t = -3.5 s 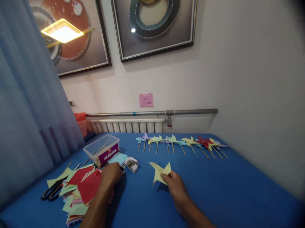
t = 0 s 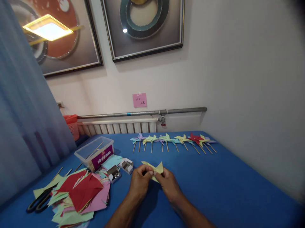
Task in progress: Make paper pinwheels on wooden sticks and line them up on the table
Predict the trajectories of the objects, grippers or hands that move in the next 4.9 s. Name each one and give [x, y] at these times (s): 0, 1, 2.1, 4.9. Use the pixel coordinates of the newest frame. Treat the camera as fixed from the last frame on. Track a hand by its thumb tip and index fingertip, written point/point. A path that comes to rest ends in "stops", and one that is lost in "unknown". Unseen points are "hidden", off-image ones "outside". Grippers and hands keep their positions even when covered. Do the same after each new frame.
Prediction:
left hand: [153, 172]/[153, 173] [152, 173]/[152, 176] [150, 172]/[150, 172] [101, 144]/[105, 145]

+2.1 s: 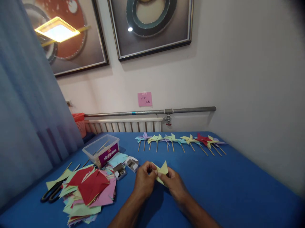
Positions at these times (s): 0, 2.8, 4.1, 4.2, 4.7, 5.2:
left hand: [156, 172]/[155, 171] [107, 142]/[111, 142] [150, 174]/[152, 180] stops
right hand: [156, 171]/[155, 170] [157, 171]/[159, 169] [158, 169]/[162, 168] stops

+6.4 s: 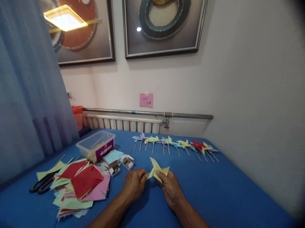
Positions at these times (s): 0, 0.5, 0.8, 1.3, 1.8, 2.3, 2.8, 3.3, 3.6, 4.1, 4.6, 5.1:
yellow paper pinwheel: [158, 170] [158, 170] [158, 170] [158, 170] [158, 169] [159, 170] [145, 156] [147, 154] [149, 153] [144, 152] [142, 149] [181, 139]
wooden stick: [148, 174] [149, 174] [149, 174] [149, 174] [149, 174] [150, 176] [147, 178] [148, 172] [149, 170] [147, 169] [147, 166] [182, 151]
left hand: [146, 174]/[147, 180] [146, 175]/[147, 181] [146, 175]/[147, 180] [146, 175]/[148, 180] [146, 175]/[147, 181] [147, 176]/[148, 183] [149, 170]/[145, 174] [148, 169]/[145, 172] [144, 167]/[143, 171] [149, 169]/[145, 175] [148, 169]/[144, 176] [151, 178]/[147, 184]
right hand: [155, 169]/[157, 168] [156, 169]/[157, 168] [155, 169]/[158, 168] [156, 169]/[158, 167] [156, 168]/[158, 168] [156, 169]/[159, 168] [150, 171]/[152, 175] [146, 179]/[148, 182] [147, 178]/[148, 180] [148, 181]/[148, 184] [152, 177]/[150, 180] [184, 156]/[183, 159]

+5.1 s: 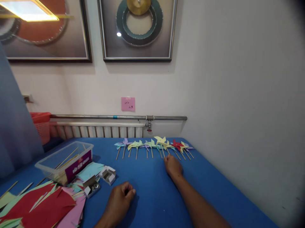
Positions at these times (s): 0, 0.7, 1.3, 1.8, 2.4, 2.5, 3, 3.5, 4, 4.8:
red paper square: [48, 210] [48, 210] [48, 210] [44, 211] [121, 166] [125, 162] [54, 212] [65, 180] [105, 180] [136, 194]
red paper square: hidden hidden hidden hidden hidden hidden hidden hidden [102, 206] outside
left hand: [134, 189]/[130, 197] [134, 194]/[135, 200] [68, 212]/[73, 212] [40, 225]/[46, 225] [114, 162]/[111, 168] [116, 161]/[113, 167] outside [48, 188]/[51, 188] [96, 180]/[98, 183] outside/[105, 217]
right hand: [166, 157]/[165, 161] [162, 159]/[162, 162] [121, 217]/outside [122, 216]/[123, 227] [138, 180]/[135, 184] [146, 177]/[143, 181] [132, 188]/[131, 194] [131, 189]/[131, 197] [131, 188]/[127, 191] [137, 180]/[135, 183]

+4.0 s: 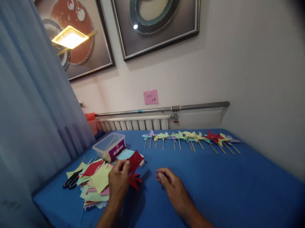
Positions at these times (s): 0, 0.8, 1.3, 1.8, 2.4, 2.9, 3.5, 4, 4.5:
red paper square: [135, 161] [162, 176] [164, 172] [163, 175] [163, 168] [164, 169] [167, 173] [168, 174] [167, 170]
red paper square: [135, 181] [145, 199] [148, 200] [106, 174] [99, 176] stops
left hand: [129, 161]/[130, 164] [139, 201]/[139, 191] [147, 205]/[149, 197] [106, 168]/[105, 165] [158, 160]/[155, 162] [160, 163]/[157, 163] [158, 164]/[163, 167] [162, 166]/[163, 170] [159, 162]/[159, 168]
right hand: [157, 172]/[155, 174] [163, 167]/[162, 170] [166, 165]/[166, 165] [165, 165]/[165, 166] [169, 162]/[165, 164] [167, 165]/[163, 163] [166, 165]/[162, 167] [167, 165]/[166, 172] [165, 168]/[164, 169]

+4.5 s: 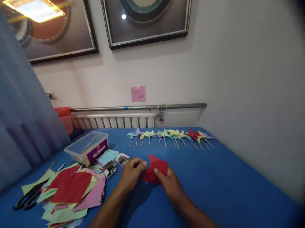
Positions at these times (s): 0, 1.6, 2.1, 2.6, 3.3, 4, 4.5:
red paper square: [155, 170] [152, 173] [153, 172] [153, 172] [146, 170] [149, 172] [149, 173]
left hand: [146, 162]/[146, 168] [153, 170]/[144, 172] [152, 167]/[148, 170] [153, 169]/[144, 172] [146, 166]/[140, 168] [149, 169]/[142, 170] [149, 170]/[143, 171]

